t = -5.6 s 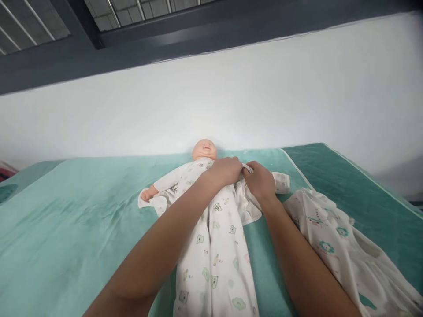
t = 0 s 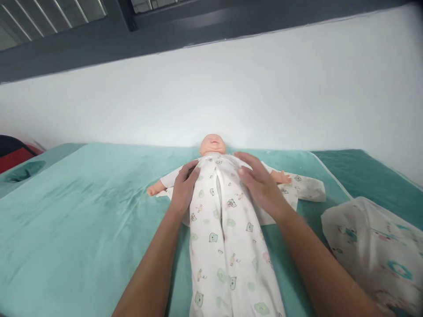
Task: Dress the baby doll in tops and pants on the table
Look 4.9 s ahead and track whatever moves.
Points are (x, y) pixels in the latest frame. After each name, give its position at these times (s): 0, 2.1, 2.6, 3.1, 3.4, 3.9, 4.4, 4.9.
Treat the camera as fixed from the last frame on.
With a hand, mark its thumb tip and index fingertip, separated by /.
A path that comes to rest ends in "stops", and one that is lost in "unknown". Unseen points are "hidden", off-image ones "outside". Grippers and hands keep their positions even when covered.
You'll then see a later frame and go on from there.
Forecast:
white baby pants with green bear print: (228, 238) (228, 238) (227, 234) (229, 240) (229, 249) (230, 251) (233, 256) (233, 263)

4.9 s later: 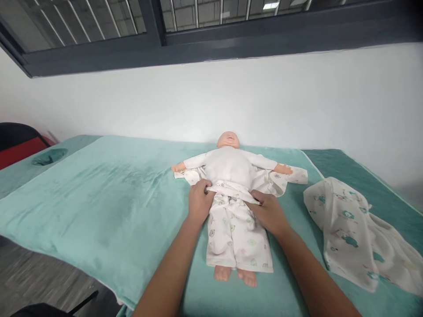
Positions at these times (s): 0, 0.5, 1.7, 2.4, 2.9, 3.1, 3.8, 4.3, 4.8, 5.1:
white baby pants with green bear print: (235, 229) (233, 224) (232, 210) (235, 210) (232, 211) (235, 211) (240, 231) (235, 226) (242, 212) (268, 250)
left hand: (211, 190)/(211, 191) (215, 183)/(211, 171) (220, 182)/(213, 191) (228, 206)/(221, 202) (223, 204)/(220, 200) (227, 211)/(225, 199) (219, 253)/(227, 236) (212, 259)/(216, 253) (216, 237)/(199, 222) unknown
right hand: (245, 201)/(259, 207) (242, 190)/(250, 182) (245, 185)/(248, 186) (248, 191)/(248, 188) (245, 221)/(254, 229) (240, 242)/(248, 221) (254, 250)/(267, 254) (279, 282)/(297, 270) unknown

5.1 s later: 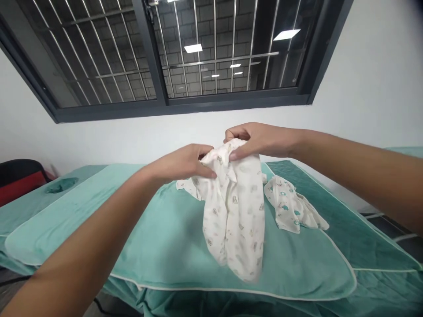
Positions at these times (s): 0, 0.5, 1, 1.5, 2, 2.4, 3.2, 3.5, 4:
baby doll: (216, 173) (216, 173) (216, 173) (214, 175) (212, 171) (182, 171) (161, 175) (164, 175) (165, 172)
white baby pants with green bear print: (235, 207) (233, 220) (207, 228) (203, 237) (203, 237) (203, 237) (203, 237) (203, 237) (200, 236)
white baby top with green bear print: (192, 187) (192, 187) (192, 187) (192, 187) (192, 187) (192, 187) (192, 187) (184, 175) (199, 168)
left hand: (218, 175)/(219, 170) (202, 172)/(185, 179) (200, 193)/(197, 186) (208, 187)/(205, 186) (211, 173)/(214, 174) (174, 169)/(180, 174) (156, 177)/(162, 182) (157, 180)/(159, 185) (193, 198)/(188, 198)
right hand: (228, 163)/(236, 153) (252, 190)/(255, 193) (191, 177)/(187, 172) (209, 170)/(211, 161) unknown

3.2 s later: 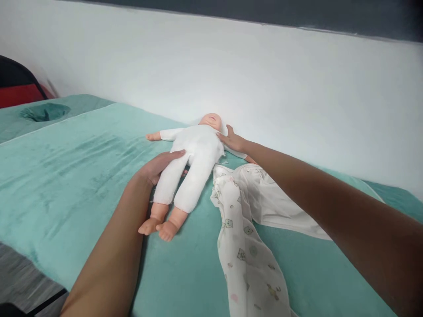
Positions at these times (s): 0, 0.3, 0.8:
baby doll: (195, 148) (200, 149) (213, 149)
white baby pants with green bear print: (246, 251) (246, 251) (242, 281)
white baby top with green bear print: (278, 203) (285, 199) (283, 195)
left hand: (186, 150)/(191, 158) (187, 156)/(184, 161) (259, 226)/(240, 214)

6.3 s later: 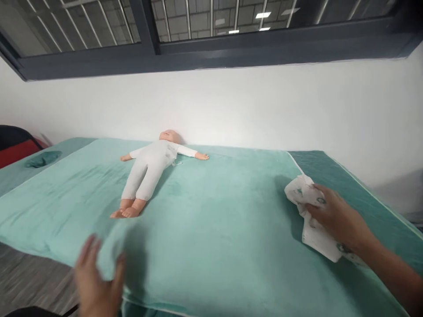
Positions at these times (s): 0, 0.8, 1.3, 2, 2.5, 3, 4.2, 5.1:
white baby pants with teal print: (314, 216) (225, 185) (229, 185) (233, 185) (237, 181) (241, 173) (376, 179) (378, 206)
white baby top with teal print: (352, 254) (263, 193) (265, 191) (264, 189) (227, 169) (239, 201) (243, 185) (257, 205)
right hand: (305, 203)/(310, 186) (230, 173)/(230, 170) (234, 175)/(234, 175) (232, 175)/(237, 166) (250, 167)/(253, 165) (246, 167)/(250, 162) (343, 173)/(370, 168) (264, 179)/(256, 158)

